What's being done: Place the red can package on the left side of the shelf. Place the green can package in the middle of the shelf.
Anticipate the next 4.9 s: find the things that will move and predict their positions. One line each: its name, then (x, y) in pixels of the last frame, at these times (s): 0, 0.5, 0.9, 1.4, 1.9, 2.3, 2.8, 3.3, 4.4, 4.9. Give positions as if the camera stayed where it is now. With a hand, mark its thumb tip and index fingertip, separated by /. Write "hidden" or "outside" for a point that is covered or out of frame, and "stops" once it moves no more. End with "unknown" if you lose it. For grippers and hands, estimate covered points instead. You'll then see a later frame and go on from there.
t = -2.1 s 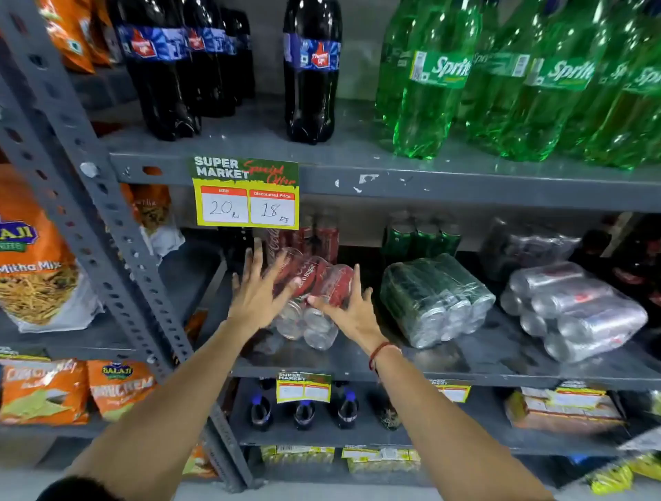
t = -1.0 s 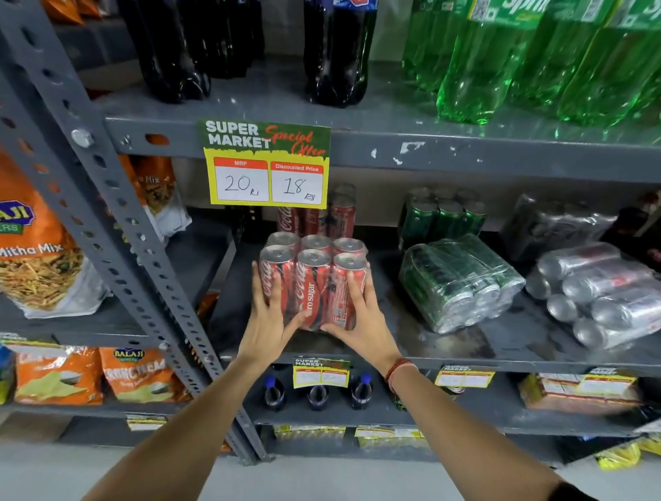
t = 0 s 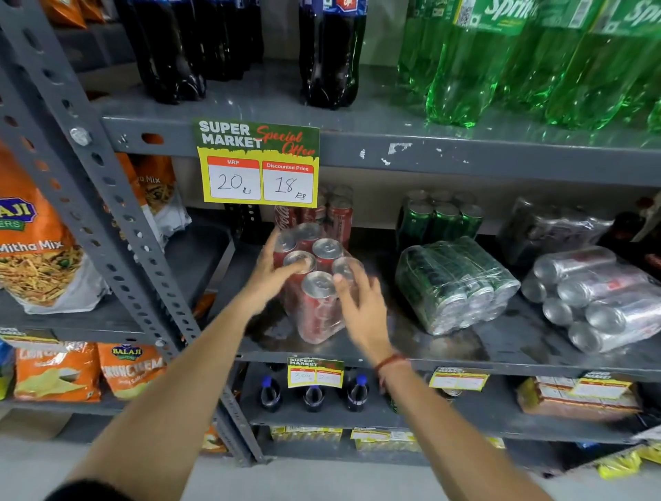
green can six-pack: (455, 284) (455, 284) (455, 284) (455, 284) (461, 286) (462, 285) (493, 291) (502, 285) (479, 285) (479, 285)
left hand: (311, 263)/(280, 227) (305, 280)/(262, 269) (316, 305)/(272, 253) (279, 300)/(272, 237) (466, 272)/(403, 245) (481, 295)/(419, 247) (475, 333)/(457, 270) (493, 314)/(453, 269) (549, 312)/(461, 278) (456, 305)/(438, 243)
right hand: (337, 278)/(346, 258) (340, 244)/(359, 229) (325, 261)/(343, 242) (344, 264)/(367, 241) (466, 259)/(496, 233) (471, 273)/(483, 249) (501, 318)/(543, 288) (537, 285)/(555, 264) (477, 248)/(473, 234) (494, 274)/(509, 260)

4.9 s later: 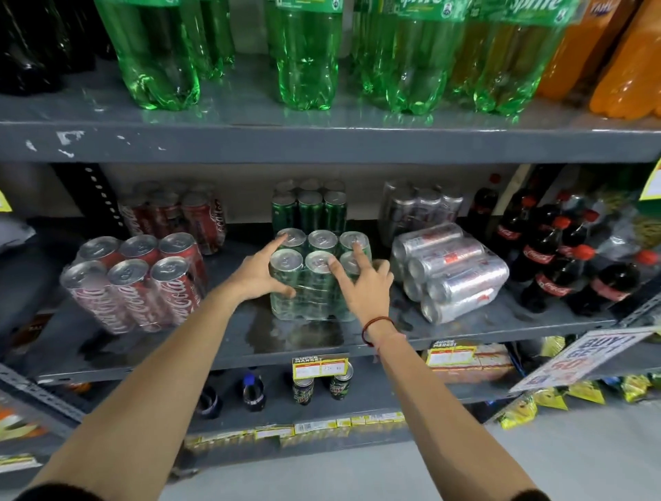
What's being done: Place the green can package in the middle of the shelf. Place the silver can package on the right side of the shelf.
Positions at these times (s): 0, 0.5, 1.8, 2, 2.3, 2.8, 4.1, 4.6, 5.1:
silver can six-pack: (449, 272) (449, 272) (444, 275) (445, 275) (446, 271) (459, 266) (447, 270) (456, 285) (456, 285)
left hand: (298, 295)/(286, 234) (324, 282)/(300, 221) (437, 289)/(398, 251) (434, 292)/(396, 246) (486, 275)/(433, 245) (437, 291)/(450, 233) (452, 292)/(434, 233) (458, 307)/(442, 245) (459, 308)/(442, 245)
right hand: (330, 260)/(354, 244) (411, 238)/(438, 222) (455, 295)/(479, 265) (449, 294)/(476, 265) (499, 249)/(495, 236) (482, 279)/(497, 260) (471, 290)/(484, 239) (479, 306)/(495, 253) (481, 308)/(495, 252)

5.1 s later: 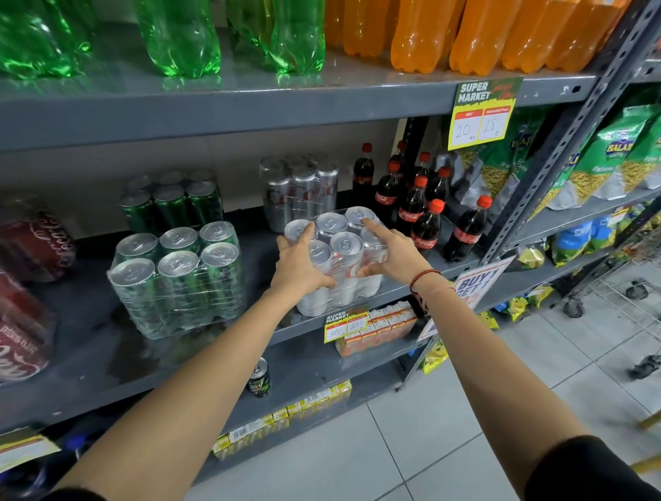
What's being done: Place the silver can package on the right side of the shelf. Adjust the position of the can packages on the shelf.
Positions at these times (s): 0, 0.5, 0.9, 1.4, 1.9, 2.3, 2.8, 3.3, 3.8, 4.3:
red Coca-Cola can six-pack: (21, 329) (21, 329) (21, 329) (21, 329) (21, 329) (21, 329) (21, 329) outside outside outside
green can six-pack: (179, 278) (179, 278) (181, 277) (182, 297) (186, 302) (189, 304) (191, 302) (206, 296) stops
left hand: (335, 281)/(311, 221) (218, 262)/(176, 191) (178, 307)/(141, 239) (171, 332)/(132, 259) (172, 340)/(133, 264) (171, 339)/(131, 266) (168, 343)/(123, 260) outside outside outside
right hand: (356, 276)/(363, 219) (274, 252)/(311, 185) (190, 301)/(207, 233) (196, 319)/(203, 248) (196, 324)/(202, 250) (198, 326)/(201, 253) (196, 330)/(203, 251) outside outside outside

